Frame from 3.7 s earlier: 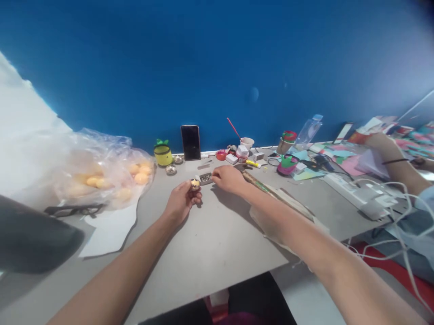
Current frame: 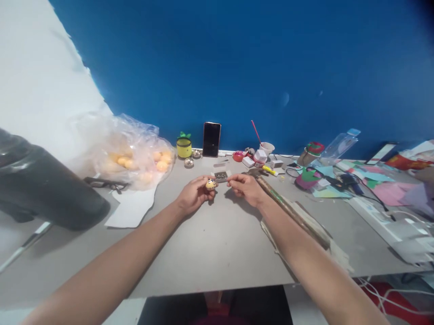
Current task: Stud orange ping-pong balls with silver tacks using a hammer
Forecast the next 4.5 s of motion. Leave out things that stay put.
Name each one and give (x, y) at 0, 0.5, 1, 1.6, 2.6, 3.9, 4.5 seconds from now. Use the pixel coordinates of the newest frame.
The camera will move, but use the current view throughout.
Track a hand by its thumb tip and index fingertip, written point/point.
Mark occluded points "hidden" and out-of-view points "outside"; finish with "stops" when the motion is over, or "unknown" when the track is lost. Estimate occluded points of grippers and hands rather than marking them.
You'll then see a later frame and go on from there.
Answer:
tack-studded orange ping-pong ball: (211, 184) (213, 186) (216, 185) (216, 189) (217, 192) (216, 192) (214, 189)
silver tack: (228, 182) (224, 185) (225, 184) (225, 188) (221, 192) (223, 187) hidden
left hand: (210, 178)/(214, 178) (213, 178)/(216, 180) (217, 181)/(216, 177) (224, 195)/(220, 184) (222, 199)/(227, 189) (223, 199)/(226, 189) (221, 192)/(223, 187)
right hand: (228, 180)/(227, 179) (225, 185)/(226, 186) (225, 184)/(226, 185) (224, 188)/(225, 188) (222, 193)/(223, 194) (224, 187)/(227, 189) (224, 189)/(227, 193)

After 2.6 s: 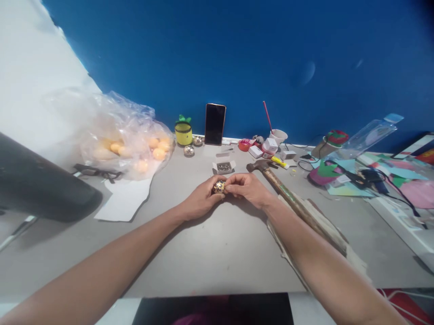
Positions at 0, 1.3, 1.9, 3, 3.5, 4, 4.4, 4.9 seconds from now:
tack-studded orange ping-pong ball: (219, 187) (218, 186) (215, 184) (213, 180) (214, 178) (211, 180) stops
wooden-handled claw hammer: (289, 196) (289, 196) (289, 196) (289, 196) (291, 192) (281, 172) (277, 179) (279, 177)
left hand: (225, 195)/(230, 183) (225, 195)/(229, 183) (223, 187)/(226, 181) (224, 186)/(223, 175) (223, 188)/(221, 173) (219, 189)/(219, 176) (222, 191)/(221, 181) (222, 191)/(222, 181)
right hand: (224, 189)/(226, 189) (226, 182)/(231, 184) (226, 183)/(230, 188) (242, 173)/(242, 175) (264, 176)/(270, 173) (250, 165)/(253, 158) (242, 169)/(241, 159) (243, 169)/(242, 157)

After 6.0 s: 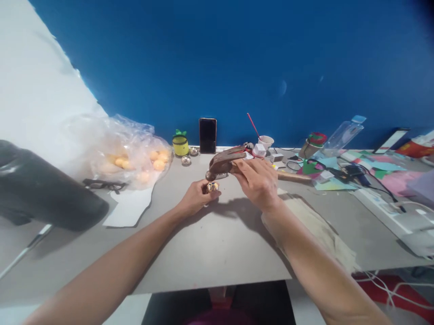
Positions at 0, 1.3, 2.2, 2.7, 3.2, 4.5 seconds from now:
tack-studded orange ping-pong ball: (212, 187) (211, 188) (208, 184) (206, 187) (206, 187) (197, 183)
wooden-handled claw hammer: (261, 172) (265, 172) (289, 189) (284, 192) (275, 202) (275, 202)
left hand: (221, 194)/(216, 192) (216, 197)/(218, 186) (217, 193)/(216, 178) (215, 192)/(214, 186) (215, 195)/(212, 188) (194, 170)/(201, 178)
right hand: (232, 170)/(229, 163) (234, 170)/(233, 162) (256, 172)/(257, 169) (248, 171)/(250, 170) (226, 186)/(227, 190) (217, 171)/(216, 169)

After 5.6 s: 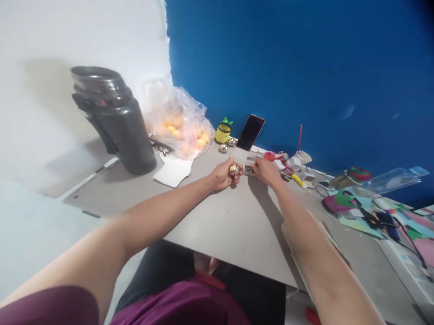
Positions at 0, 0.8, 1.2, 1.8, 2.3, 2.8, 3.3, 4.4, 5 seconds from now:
tack-studded orange ping-pong ball: (234, 170) (233, 171) (238, 173) (246, 173) (249, 176) (248, 176) (245, 179) (245, 184) (245, 184)
silver tack: hidden hidden (265, 178) (265, 178) (263, 179) (261, 181) (260, 182) (251, 186) (251, 186)
left hand: (234, 153)/(240, 168) (235, 153)/(241, 168) (240, 168)/(247, 167) (251, 176)/(251, 169) (254, 181)/(249, 172) (255, 183)/(252, 174) (251, 188)/(250, 178) (253, 189)/(251, 187) (249, 189)/(249, 186)
right hand: (253, 165)/(253, 168) (255, 167)/(258, 170) (265, 176)/(264, 179) (268, 177)/(264, 179) (266, 179)/(263, 180) (264, 180)/(262, 182) (263, 181)/(260, 183) (251, 187)/(251, 188) (250, 188)/(250, 189)

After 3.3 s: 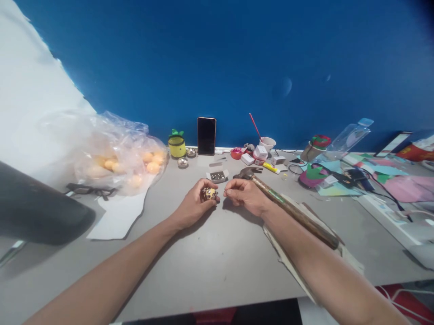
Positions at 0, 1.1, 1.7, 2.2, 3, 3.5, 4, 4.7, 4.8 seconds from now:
silver tack: (224, 192) (217, 200) (217, 200) (217, 200) (216, 200) (216, 199) (217, 198) hidden hidden
left hand: (218, 201)/(216, 189) (221, 202)/(220, 199) (218, 203)/(217, 199) (221, 203)/(218, 200) (218, 203)/(218, 200) (217, 204)/(217, 200) (220, 205)/(218, 201) (214, 200)/(216, 198) (212, 199)/(213, 198)
right hand: (225, 192)/(227, 192) (217, 202)/(219, 202) (217, 202)/(218, 203) (217, 203)/(218, 204) (218, 202)/(219, 205) (218, 201)/(217, 203) (218, 201)/(219, 202) (222, 196)/(223, 198) (222, 198)/(222, 200)

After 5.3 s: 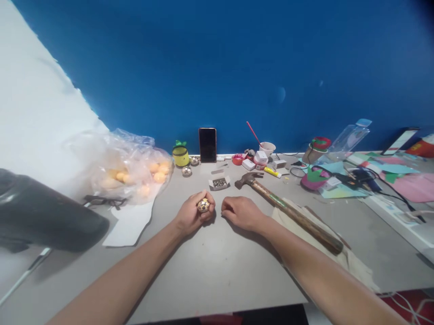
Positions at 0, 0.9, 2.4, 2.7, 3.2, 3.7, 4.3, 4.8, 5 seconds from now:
tack-studded orange ping-pong ball: (203, 206) (209, 208) (209, 197) (208, 200) (210, 200) (209, 202) (210, 200) stops
wooden-handled claw hammer: (282, 205) (282, 205) (278, 192) (261, 193) (260, 191) (263, 194) (263, 190) stops
left hand: (209, 191)/(211, 204) (217, 197)/(212, 206) (217, 205)/(216, 192) (218, 207)/(217, 199) (217, 208)/(216, 203) (218, 208)/(217, 204) (221, 207)/(219, 202) (221, 207)/(221, 195) (220, 207)/(221, 193)
right hand: (225, 212)/(223, 213) (224, 213)/(224, 214) (255, 180)/(257, 178) (235, 187)/(239, 183) (234, 187)/(236, 181) (235, 188)/(234, 180) (236, 187)/(235, 181) (237, 185)/(237, 176) (239, 184)/(239, 176)

